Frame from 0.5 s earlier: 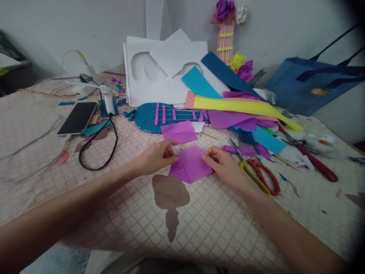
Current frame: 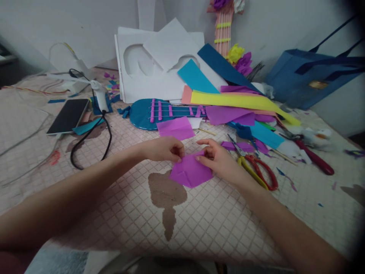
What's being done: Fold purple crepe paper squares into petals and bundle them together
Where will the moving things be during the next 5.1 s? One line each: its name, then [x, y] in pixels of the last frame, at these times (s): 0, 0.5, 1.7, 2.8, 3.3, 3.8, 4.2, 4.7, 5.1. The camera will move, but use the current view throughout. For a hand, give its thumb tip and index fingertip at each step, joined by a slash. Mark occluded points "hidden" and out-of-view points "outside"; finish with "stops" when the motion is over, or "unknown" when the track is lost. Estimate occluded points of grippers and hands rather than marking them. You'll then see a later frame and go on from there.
purple crepe paper square: [192, 170] [193, 174] [184, 182] [185, 178] stops
left hand: [180, 161]/[181, 161] [189, 157]/[193, 152] [173, 199]/[177, 199] [179, 184]/[184, 179] stops
right hand: [196, 157]/[197, 145] [199, 162]/[197, 155] [208, 190]/[195, 183] [193, 183]/[193, 184] [193, 182]/[193, 184] [193, 181]/[193, 185] [192, 182]/[191, 184] [192, 183]/[187, 187] [190, 182]/[186, 185]

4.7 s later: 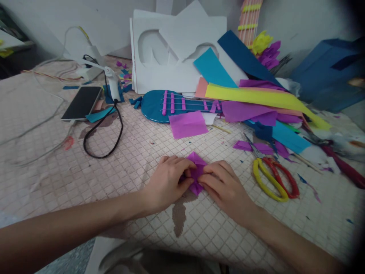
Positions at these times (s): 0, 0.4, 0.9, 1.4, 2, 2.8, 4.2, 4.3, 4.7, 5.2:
left hand: [191, 178]/[196, 174] [190, 178]/[196, 174] [190, 177]/[195, 173] [191, 178]/[196, 172] [190, 177]/[196, 171] [190, 177]/[196, 170] [190, 206]/[194, 187] [191, 211]/[195, 189] [188, 224]/[196, 205] [188, 214]/[198, 199]
right hand: [205, 182]/[199, 185] [203, 180]/[198, 182] [202, 179]/[198, 182] [203, 181]/[197, 184] [205, 192]/[198, 187] stops

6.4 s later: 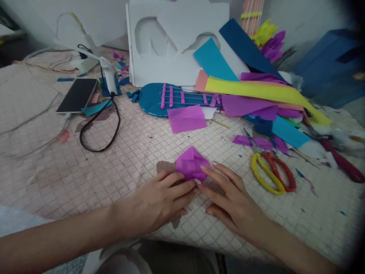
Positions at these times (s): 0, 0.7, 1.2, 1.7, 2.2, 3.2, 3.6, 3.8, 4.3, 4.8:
purple crepe paper square: [192, 165] [193, 166] [193, 166] [192, 165] [193, 168] [192, 165] [193, 166] [185, 174] [179, 170] [181, 167]
left hand: [187, 212]/[199, 192] [186, 209]/[197, 194] [184, 209]/[197, 194] [184, 211]/[198, 193] [173, 194]/[185, 175] [194, 195]/[196, 181] [193, 178]/[192, 181] [175, 179]/[178, 184] [167, 186]/[172, 185] [166, 173]/[171, 177]
right hand: [209, 203]/[199, 186] [216, 197]/[206, 183] [215, 195]/[206, 182] [211, 198]/[200, 184] [212, 198]/[201, 185] [208, 179]/[200, 179] [213, 179]/[205, 177] [215, 177]/[207, 173] [199, 178]/[191, 176] [201, 178]/[193, 178]

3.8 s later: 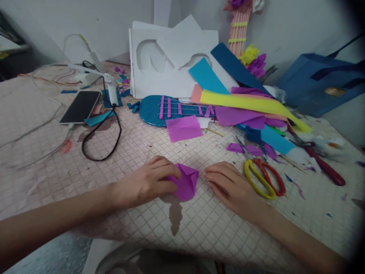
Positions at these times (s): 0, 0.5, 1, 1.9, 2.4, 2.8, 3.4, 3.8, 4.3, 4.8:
purple crepe paper square: [184, 181] [178, 177] [180, 174] [183, 179] [183, 176] [184, 173] stops
left hand: [174, 186]/[177, 191] [167, 193]/[172, 192] [166, 180]/[171, 184] [170, 183]/[176, 186] [173, 188]/[175, 188] [174, 182]/[173, 186] [173, 180]/[174, 183] [173, 178]/[173, 182] stops
right hand: [212, 184]/[204, 179] [197, 185]/[190, 183] [199, 185]/[191, 185] [202, 192]/[194, 192] [199, 189]/[193, 190] [200, 186]/[196, 190] [198, 183]/[196, 186] stops

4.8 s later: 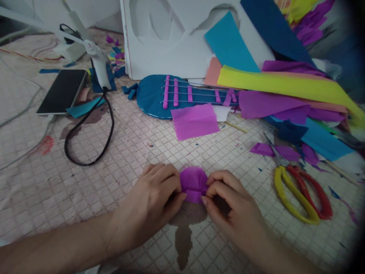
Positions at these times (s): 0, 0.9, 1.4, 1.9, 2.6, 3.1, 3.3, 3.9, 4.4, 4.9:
purple crepe paper square: [193, 184] [194, 184] [195, 182] [194, 186] [193, 186] [194, 190] [192, 190] [187, 195] [186, 168] [205, 180]
left hand: [183, 192]/[179, 199] [177, 190]/[188, 200] [192, 197]/[187, 194] [186, 195]/[186, 193] [181, 195]/[183, 190] [188, 169]/[193, 161] [205, 176]/[206, 171] [199, 181]/[201, 182] [177, 155]/[185, 155] [196, 193]/[207, 176]
right hand: [210, 197]/[210, 204] [210, 195]/[205, 201] [202, 197]/[201, 195] [213, 197]/[202, 200] [208, 199]/[203, 192] [219, 179]/[214, 175] [227, 170]/[222, 166] [233, 168]/[226, 164] [234, 175]/[229, 169] [212, 199]/[219, 191]

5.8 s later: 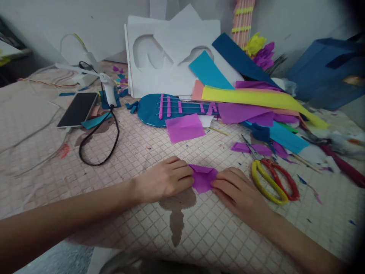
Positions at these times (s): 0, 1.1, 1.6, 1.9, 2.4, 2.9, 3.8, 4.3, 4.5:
left hand: [190, 184]/[193, 185] [193, 179]/[194, 179] [193, 179]/[192, 179] [193, 177]/[192, 179] [192, 175]/[192, 178] [193, 176]/[191, 179] [191, 178]/[191, 178] [191, 174]/[201, 175] [198, 177]/[200, 177]
right hand: [216, 189]/[210, 188] [216, 184]/[213, 185] [216, 184]/[215, 184] [215, 184]/[215, 185] [215, 181]/[215, 185] [215, 181]/[215, 184] [217, 181]/[214, 180] [216, 181]/[209, 179] [212, 181]/[208, 181]

